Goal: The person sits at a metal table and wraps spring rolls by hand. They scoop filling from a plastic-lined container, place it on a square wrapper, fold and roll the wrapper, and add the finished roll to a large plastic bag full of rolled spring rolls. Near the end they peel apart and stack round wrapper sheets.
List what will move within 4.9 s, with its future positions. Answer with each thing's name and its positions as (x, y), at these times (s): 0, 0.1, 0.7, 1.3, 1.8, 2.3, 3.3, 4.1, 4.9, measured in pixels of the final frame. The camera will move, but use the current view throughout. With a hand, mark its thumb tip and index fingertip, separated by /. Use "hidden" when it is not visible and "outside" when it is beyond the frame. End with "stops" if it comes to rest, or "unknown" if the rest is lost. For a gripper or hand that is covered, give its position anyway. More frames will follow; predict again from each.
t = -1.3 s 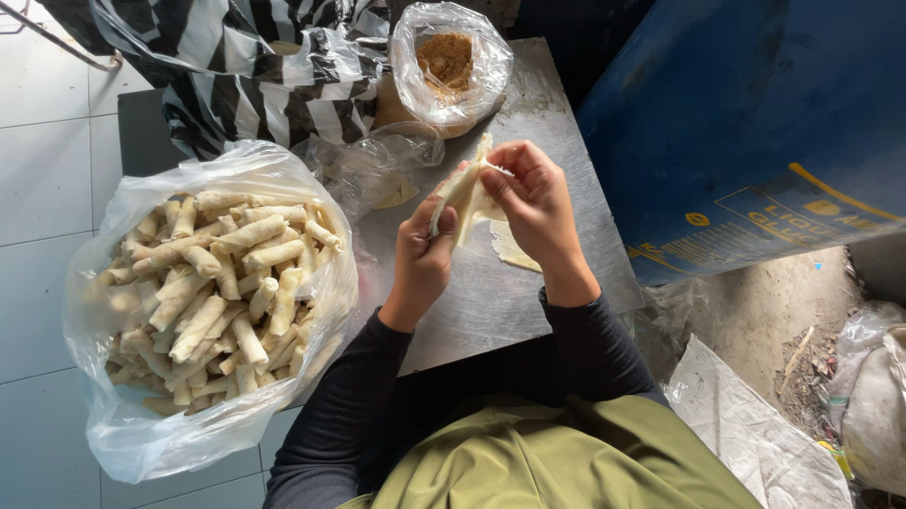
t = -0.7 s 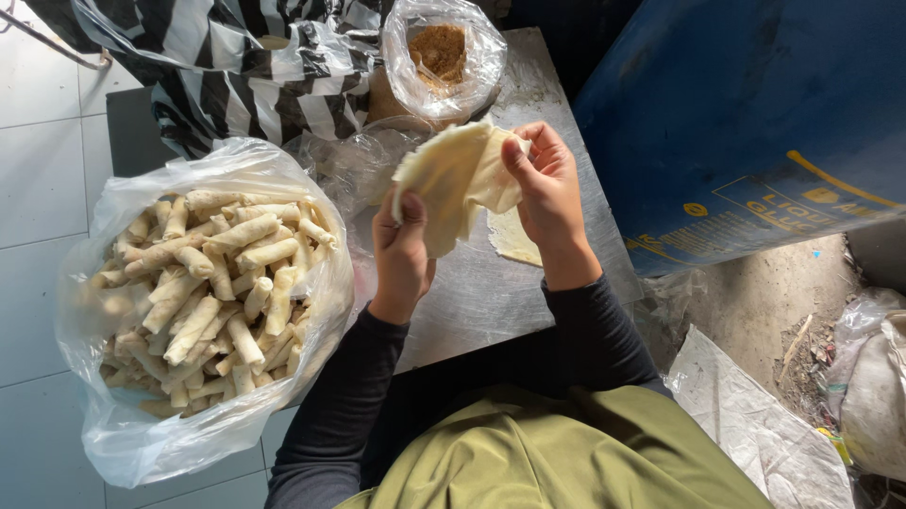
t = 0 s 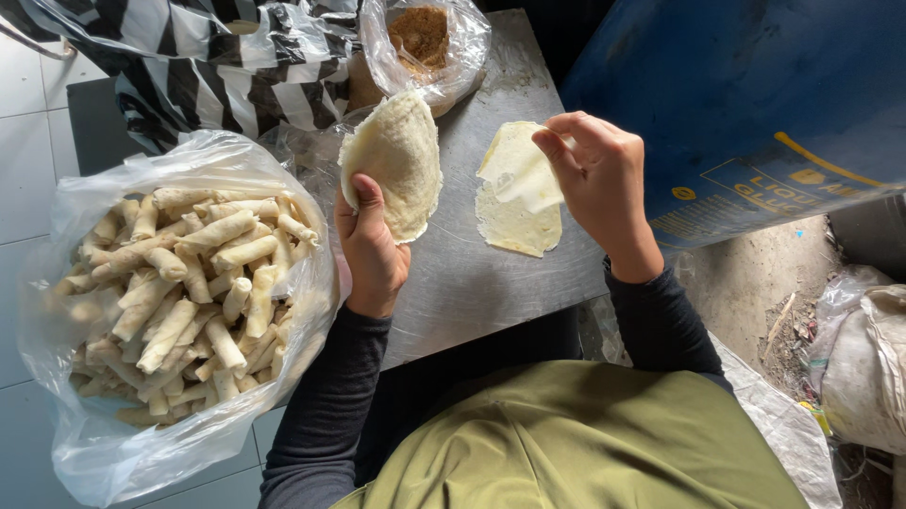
stack of round wrapper sheets: (392, 165) (392, 166) (391, 169) (406, 174) (437, 178) (449, 174) (433, 185) (431, 188) (434, 172)
thin round wrapper sheet: (521, 167) (526, 184) (515, 214) (525, 201) stops
thin round wrapper sheet: hidden hidden hidden hidden hidden hidden (459, 179) (466, 173) (479, 163)
left hand: (359, 179)/(375, 154) (360, 179)/(374, 154) (357, 179)/(370, 155) (374, 178)/(388, 159) (414, 185)/(431, 155) (456, 197)/(458, 181) (428, 180)/(437, 170) (421, 177)/(435, 165) (433, 183)/(439, 160)
right hand: (533, 137)/(545, 133) (526, 143)/(536, 138) (523, 171)/(531, 172) (531, 163)/(550, 154) (456, 205)/(455, 198) (487, 190)/(478, 194) (472, 182)/(466, 174) (491, 158)/(491, 150) (495, 157)/(495, 140)

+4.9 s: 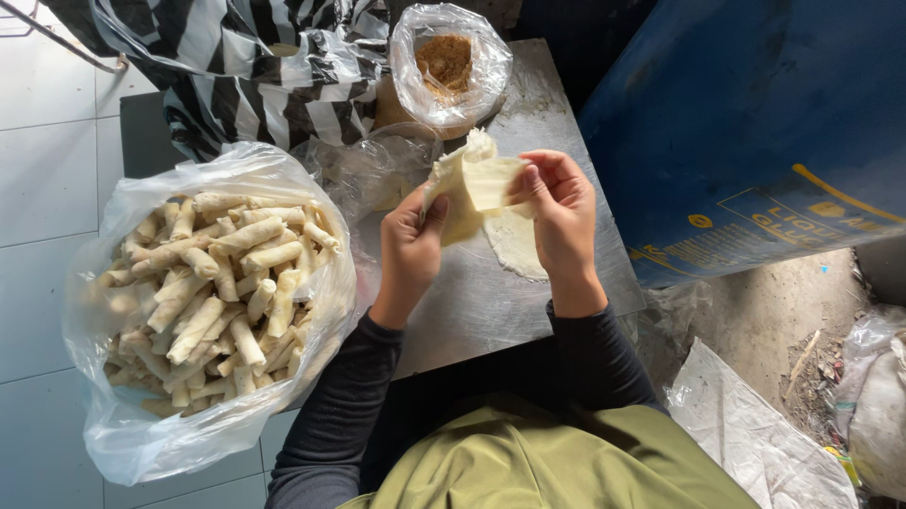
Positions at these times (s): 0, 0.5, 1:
stack of round wrapper sheets: (453, 191) (468, 205) (440, 190)
left hand: (451, 202)/(458, 180) (475, 219)/(479, 195) (430, 200)/(446, 191)
right hand: (513, 179)/(513, 163) (513, 176)/(508, 172) (526, 160)/(518, 162)

